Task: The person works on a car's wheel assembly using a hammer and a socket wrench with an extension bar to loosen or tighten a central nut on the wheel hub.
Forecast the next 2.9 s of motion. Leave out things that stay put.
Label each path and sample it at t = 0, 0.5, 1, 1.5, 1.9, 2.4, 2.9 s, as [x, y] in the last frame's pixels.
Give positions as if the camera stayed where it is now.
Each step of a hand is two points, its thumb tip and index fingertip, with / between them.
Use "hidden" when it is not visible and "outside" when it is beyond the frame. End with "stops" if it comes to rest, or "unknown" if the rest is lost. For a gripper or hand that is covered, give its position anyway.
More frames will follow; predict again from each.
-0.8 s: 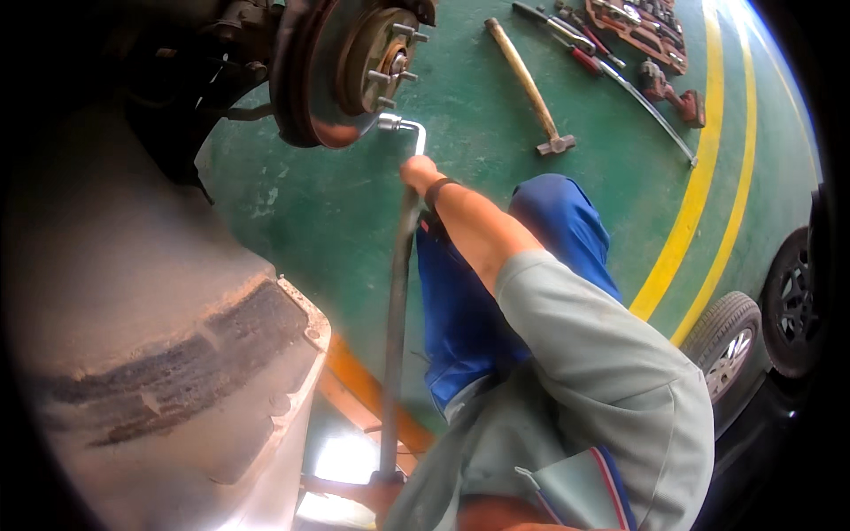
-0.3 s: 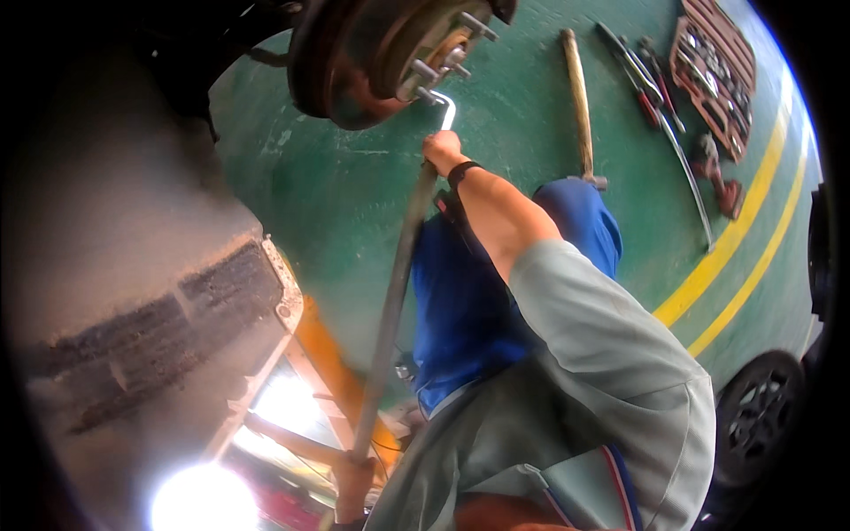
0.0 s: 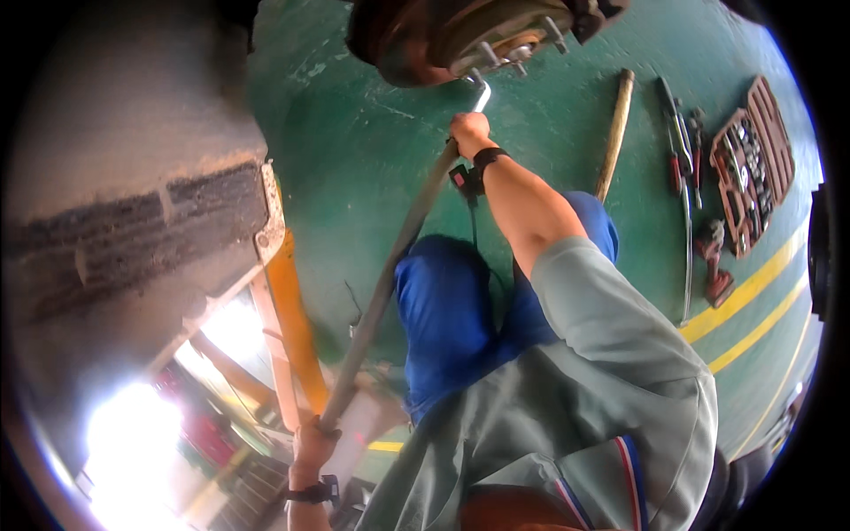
long grey metal extension pipe: [385, 285] [399, 320] [399, 325] [432, 404] [413, 351] [399, 321] [422, 336]
chrome L-shaped socket wrench: [482, 98] [413, 131] [387, 148] [417, 152] [410, 232] [413, 294] [390, 331]
left hand: [338, 431]/[326, 424] [407, 452]/[403, 460] [432, 462]/[427, 467] [448, 481]/[440, 485] [458, 431]/[452, 436] [445, 390]/[441, 396] [436, 382]/[430, 386]
right hand: [460, 142]/[458, 135] [399, 149]/[407, 154] [377, 162]/[383, 163] [419, 109]/[423, 113] [389, 189]/[393, 192] [400, 277]/[405, 275] [352, 297]/[362, 294]

